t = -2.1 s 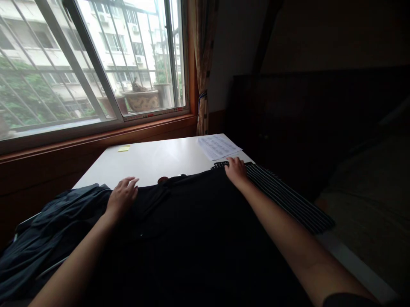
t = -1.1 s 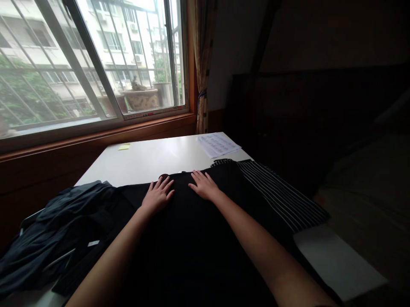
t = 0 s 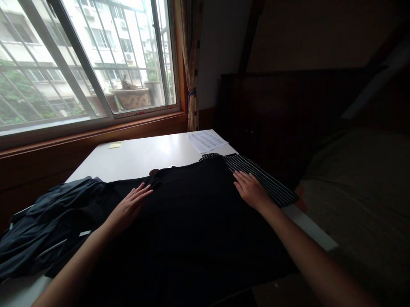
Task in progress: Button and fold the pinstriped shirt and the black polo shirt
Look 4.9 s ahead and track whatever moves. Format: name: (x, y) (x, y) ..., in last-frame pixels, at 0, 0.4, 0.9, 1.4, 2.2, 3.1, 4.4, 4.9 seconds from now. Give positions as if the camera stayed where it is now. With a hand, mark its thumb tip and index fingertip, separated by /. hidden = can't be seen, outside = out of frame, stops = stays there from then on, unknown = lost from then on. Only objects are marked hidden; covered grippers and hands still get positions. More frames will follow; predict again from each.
black polo shirt: (181, 226) (179, 226) (177, 227) (175, 229) (174, 228) stops
left hand: (146, 202)/(154, 191) (136, 260)/(146, 234) (106, 280)/(119, 254) (127, 306)/outside (139, 272)/(149, 245) (116, 268)/(123, 240) outside outside
right hand: (236, 183)/(233, 174) (199, 235)/(193, 210) (203, 248)/(194, 225) (201, 245)/(193, 222) (191, 254)/(181, 229) (235, 260)/(223, 232) (203, 247)/(192, 223) (198, 279)/(184, 244)

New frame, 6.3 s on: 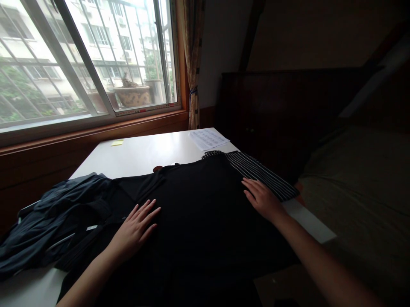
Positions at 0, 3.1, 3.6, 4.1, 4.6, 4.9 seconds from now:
black polo shirt: (180, 222) (173, 210) (175, 208) stops
left hand: (155, 226)/(161, 208) (94, 208)/(94, 206) (113, 206)/(113, 207) (113, 202)/(113, 203) (163, 183)/(163, 185) (164, 178)/(165, 180)
right hand: (245, 192)/(240, 182) (257, 150)/(255, 150) (228, 162)/(232, 161) (232, 163)/(233, 162) stops

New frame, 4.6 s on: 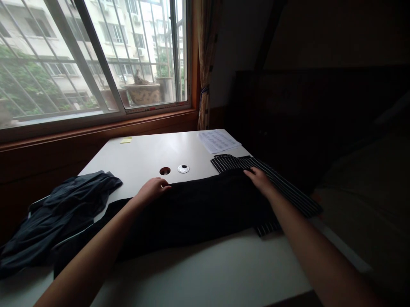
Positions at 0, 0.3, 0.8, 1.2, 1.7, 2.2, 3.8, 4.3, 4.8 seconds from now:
black polo shirt: (181, 213) (182, 213) (181, 213) (182, 213) (182, 214) (182, 210) (177, 212) (173, 245) (171, 246)
left hand: (170, 187)/(169, 188) (171, 182)/(172, 183) (169, 182)/(170, 184) (168, 181)/(171, 177) (175, 219)/(180, 201) (153, 209)/(161, 195) (58, 254)/(53, 243) unknown
right hand: (244, 171)/(244, 170) (245, 169)/(246, 168) (243, 167)/(245, 167) (244, 168)/(244, 163) (188, 222)/(183, 202) unknown

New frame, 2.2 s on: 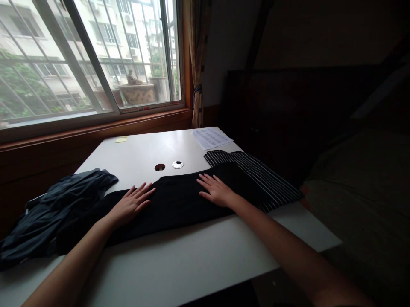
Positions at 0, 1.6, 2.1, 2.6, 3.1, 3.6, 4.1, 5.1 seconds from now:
black polo shirt: (176, 202) (171, 203) (168, 232) stops
left hand: (149, 202)/(156, 189) (57, 246)/(52, 238) unknown

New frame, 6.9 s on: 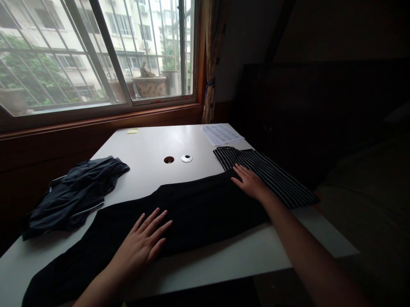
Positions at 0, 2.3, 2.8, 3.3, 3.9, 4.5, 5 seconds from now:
black polo shirt: (174, 219) (174, 220) (170, 222) (156, 235) (160, 233) (180, 219) (180, 218)
right hand: (233, 178)/(233, 167) (268, 183)/(269, 183) (227, 156)/(226, 157) (183, 198)/(183, 192) (214, 204)/(208, 186) (201, 237)/(200, 225) (201, 244)/(199, 242)

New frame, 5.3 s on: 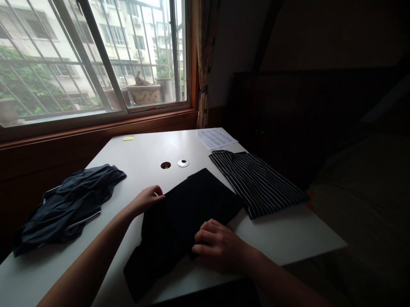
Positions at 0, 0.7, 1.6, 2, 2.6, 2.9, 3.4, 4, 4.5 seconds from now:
black polo shirt: (178, 223) (178, 224) (170, 224) (171, 232) stops
left hand: (167, 196)/(163, 197) (167, 195)/(165, 195) (131, 199)/(132, 194) (129, 217)/(133, 213) (182, 250)/(187, 227) (182, 251)/(188, 227) (173, 233)/(175, 212) (166, 222)/(164, 201) (191, 237)/(197, 215)
right hand: (199, 257)/(196, 252) (200, 242)/(195, 238) (147, 297)/(152, 287) outside/(149, 306) (191, 213)/(187, 198) (184, 204)/(181, 189) (183, 191)/(182, 177) (185, 189)/(185, 176) (185, 189)/(186, 175)

